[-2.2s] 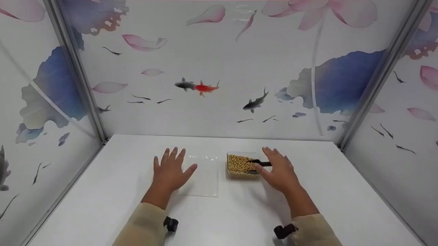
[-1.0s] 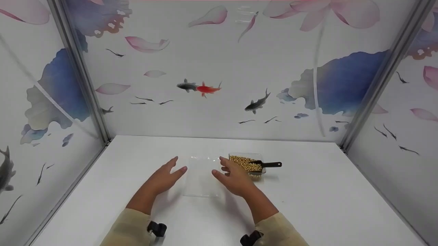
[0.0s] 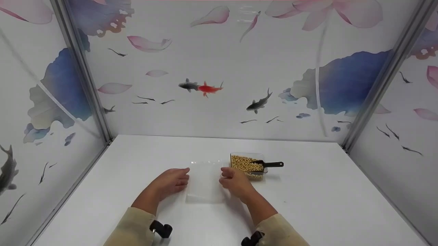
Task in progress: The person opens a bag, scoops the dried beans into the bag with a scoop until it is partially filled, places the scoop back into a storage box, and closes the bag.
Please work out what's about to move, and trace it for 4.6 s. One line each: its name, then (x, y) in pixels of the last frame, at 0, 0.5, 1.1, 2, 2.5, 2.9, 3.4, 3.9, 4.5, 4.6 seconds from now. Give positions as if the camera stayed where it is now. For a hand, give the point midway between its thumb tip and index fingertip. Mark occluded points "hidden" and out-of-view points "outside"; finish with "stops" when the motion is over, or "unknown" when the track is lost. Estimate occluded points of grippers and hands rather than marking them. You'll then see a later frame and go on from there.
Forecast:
clear plastic zip bag: (206, 181) (204, 185) (202, 181) (220, 170) (238, 165) (236, 164) (235, 166) (237, 169) (237, 177) (238, 178)
left hand: (191, 171) (191, 175) (194, 172) (208, 158) (225, 153) (223, 157) (220, 154) (231, 152) (238, 151) (238, 152)
right hand: (224, 175) (224, 175) (224, 171) (241, 161) (258, 159) (254, 163) (254, 158) (251, 154) (243, 154) (242, 155)

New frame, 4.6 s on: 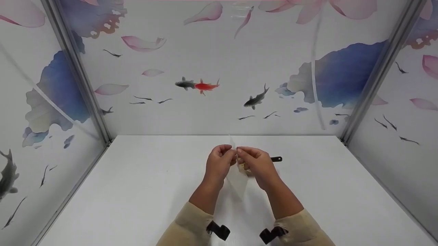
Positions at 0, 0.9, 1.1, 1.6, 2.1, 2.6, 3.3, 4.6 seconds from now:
clear plastic zip bag: (236, 174) (239, 175) (239, 174) (239, 170) (236, 168) (237, 168) (239, 170) (224, 168)
left hand: (236, 148) (242, 153) (241, 154) (236, 153) (226, 151) (230, 152) (239, 156) (223, 150)
right hand: (240, 151) (242, 155) (242, 155) (246, 154) (258, 152) (255, 153) (253, 152) (269, 152)

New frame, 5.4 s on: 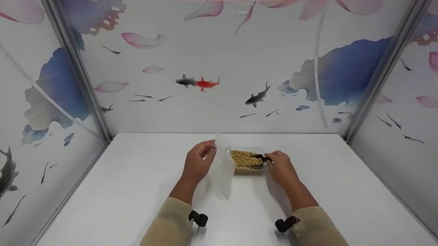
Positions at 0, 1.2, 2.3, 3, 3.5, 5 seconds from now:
clear plastic zip bag: (222, 166) (222, 165) (221, 166) (218, 166) (212, 163) (212, 164)
black plastic scoop: (259, 160) (258, 154) (253, 141) (230, 135) (225, 138) (241, 138)
left hand: (220, 149) (219, 148) (218, 148) (217, 147) (215, 146) (212, 144)
right hand: (268, 158) (271, 156) (268, 144) (248, 134) (242, 138) (261, 138)

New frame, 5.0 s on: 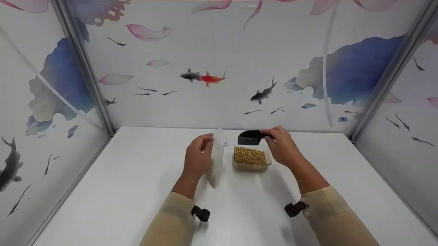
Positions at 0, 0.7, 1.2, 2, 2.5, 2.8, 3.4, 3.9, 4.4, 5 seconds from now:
black plastic scoop: (253, 137) (263, 151) (261, 154) (255, 157) (254, 157) (252, 155) (256, 149) (258, 143) (251, 136) (233, 134)
right hand: (266, 136) (274, 148) (270, 151) (263, 155) (263, 154) (266, 153) (270, 150) (271, 145) (265, 138) (246, 132)

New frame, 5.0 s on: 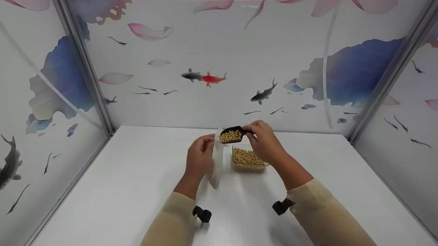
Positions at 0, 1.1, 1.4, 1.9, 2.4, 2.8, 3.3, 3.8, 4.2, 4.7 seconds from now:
black plastic scoop: (234, 134) (240, 131) (253, 135) (258, 151) (259, 158) (257, 159) (255, 159) (253, 159) stops
right hand: (247, 133) (253, 131) (266, 136) (272, 150) (271, 156) (268, 158) (265, 157) (262, 158) (261, 156) (265, 155)

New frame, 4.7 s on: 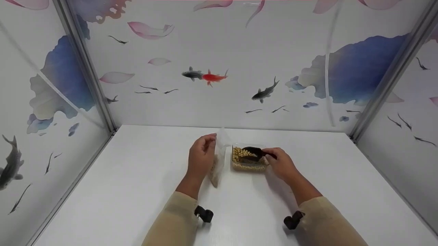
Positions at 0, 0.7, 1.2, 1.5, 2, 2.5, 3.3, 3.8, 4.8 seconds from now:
black plastic scoop: (253, 154) (253, 138) (237, 132) (235, 133) (238, 133) (252, 131) (260, 158) (256, 158) (253, 158)
right hand: (267, 153) (267, 139) (252, 131) (248, 131) (251, 131) (266, 132) (271, 154) (266, 156) (263, 155)

